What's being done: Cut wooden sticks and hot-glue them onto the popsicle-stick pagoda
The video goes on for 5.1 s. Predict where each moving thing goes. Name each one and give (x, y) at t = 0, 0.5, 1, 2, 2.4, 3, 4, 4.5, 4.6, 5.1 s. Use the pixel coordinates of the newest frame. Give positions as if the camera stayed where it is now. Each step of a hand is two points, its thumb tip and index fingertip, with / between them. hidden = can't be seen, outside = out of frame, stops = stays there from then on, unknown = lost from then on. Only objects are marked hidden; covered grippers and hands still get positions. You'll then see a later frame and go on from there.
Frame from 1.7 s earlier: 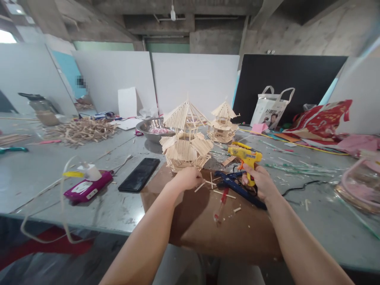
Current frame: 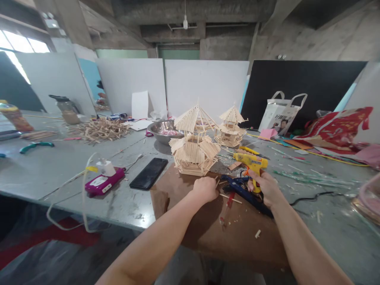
thin wooden stick: (218, 182) (216, 177) (197, 134) (196, 125) stops
left hand: (216, 192)/(213, 189) (211, 188)/(211, 188) (201, 140)/(199, 145) (197, 132)/(197, 134) (197, 132)/(196, 133) (196, 134)/(196, 134) (196, 132)/(195, 133) stops

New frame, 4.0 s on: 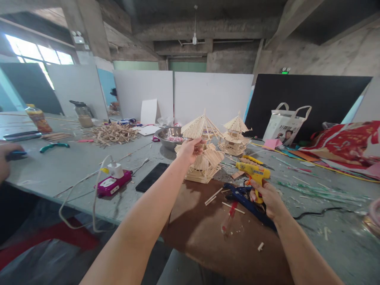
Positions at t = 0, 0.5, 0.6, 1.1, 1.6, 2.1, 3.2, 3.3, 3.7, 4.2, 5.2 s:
yellow hot glue gun: (255, 174) (255, 173) (255, 173) (254, 173) (254, 173) (256, 172) (241, 180) (242, 180) (243, 180) (247, 178) (251, 176)
thin wooden stick: (202, 132) (202, 132) (202, 132) (202, 132) (202, 132) (214, 162) (219, 170) stops
left hand: (202, 139)/(201, 140) (202, 139)/(201, 140) (202, 139)/(201, 140) (202, 138)/(200, 140) (202, 140)/(200, 141) (209, 170)/(209, 171) (212, 177)/(211, 177) stops
right hand: (251, 180)/(251, 181) (251, 180)/(250, 182) (251, 180)/(250, 182) (250, 180)/(249, 181) (250, 180)/(250, 181) (255, 178)/(253, 181) (239, 189)/(240, 191) (240, 189)/(240, 192) (240, 188)/(243, 192) (244, 186)/(245, 190) (247, 184)/(248, 187)

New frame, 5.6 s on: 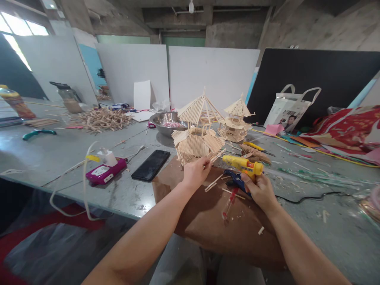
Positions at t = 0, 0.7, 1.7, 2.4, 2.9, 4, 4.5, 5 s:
yellow hot glue gun: (245, 166) (242, 169) (245, 168) (228, 124) (224, 121) (223, 120) (259, 136) (264, 155)
thin wooden stick: (217, 156) (217, 156) (217, 156) (212, 152) (212, 152) (211, 151) (199, 141) (201, 120)
left hand: (209, 163)/(208, 164) (210, 163)/(208, 164) (209, 164)/(208, 165) (206, 160)/(207, 161) (206, 160)/(206, 162) (206, 159)/(206, 162) (201, 147)/(201, 151) (203, 125)/(202, 130)
right hand: (242, 175)/(243, 179) (239, 178)/(244, 183) (241, 176)/(241, 178) (223, 135)/(226, 135) (221, 132)/(223, 130) (220, 130)/(224, 129) (251, 144)/(250, 149) (261, 163)/(259, 163)

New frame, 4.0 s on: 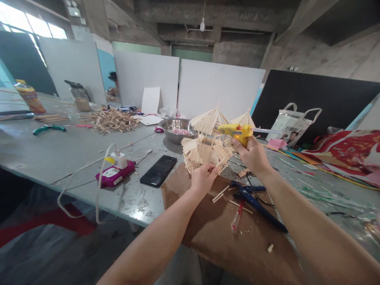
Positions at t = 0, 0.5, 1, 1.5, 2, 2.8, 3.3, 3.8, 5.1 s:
yellow hot glue gun: (237, 132) (273, 150) (275, 169) stops
thin wooden stick: (222, 161) (213, 150) (215, 130) (215, 125) (215, 124) stops
left hand: (216, 168)/(216, 171) (213, 155)/(213, 159) (217, 135)/(215, 140) (215, 133)/(214, 137) (215, 133)/(214, 137) (215, 133)/(214, 136) (215, 133)/(214, 136) (211, 134)/(214, 137) (237, 205)/(234, 200)
right hand: (234, 142)/(237, 140) (265, 157)/(262, 162) (273, 176)/(269, 176) (270, 177)/(267, 179) (270, 177)/(266, 178) (269, 177)/(266, 178) (269, 177)/(265, 178) (270, 176)/(265, 178) (274, 174)/(269, 175)

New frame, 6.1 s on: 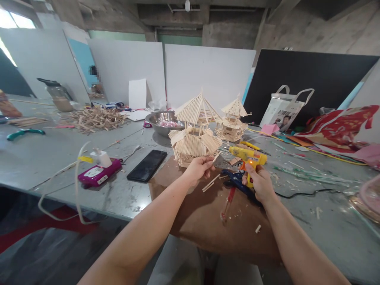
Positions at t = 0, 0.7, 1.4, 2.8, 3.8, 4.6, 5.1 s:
yellow hot glue gun: (250, 158) (251, 158) (250, 158) (251, 158) hidden (258, 160) (264, 161)
thin wooden stick: (216, 158) (205, 122) (200, 117) (200, 115) (224, 168) (220, 168) (221, 173)
left hand: (213, 163)/(216, 161) (205, 131)/(202, 134) (200, 128)/(200, 130) (200, 126)/(200, 126) (220, 175)/(217, 181) (214, 175)/(212, 179) (213, 176)/(211, 178)

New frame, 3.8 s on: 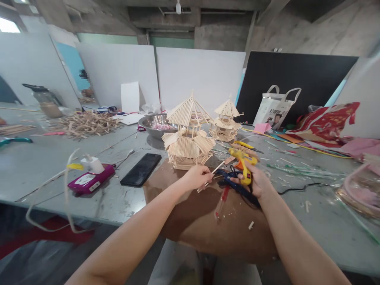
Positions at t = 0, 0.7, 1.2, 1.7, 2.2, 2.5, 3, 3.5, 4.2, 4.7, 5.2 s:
yellow hot glue gun: hidden (250, 159) (256, 160) (257, 162) (256, 154) (251, 154) (251, 158) stops
thin wooden stick: (216, 169) (213, 169) (214, 174) (222, 177) (219, 177) stops
left hand: (214, 176)/(211, 182) (208, 176)/(206, 180) (207, 177)/(206, 179) (210, 179)/(206, 181) (206, 176)/(203, 179) (206, 176)/(204, 179) (210, 182)/(219, 169) (213, 183)/(222, 172) (215, 180)/(222, 171) (211, 175)/(218, 174) (210, 173)/(218, 169)

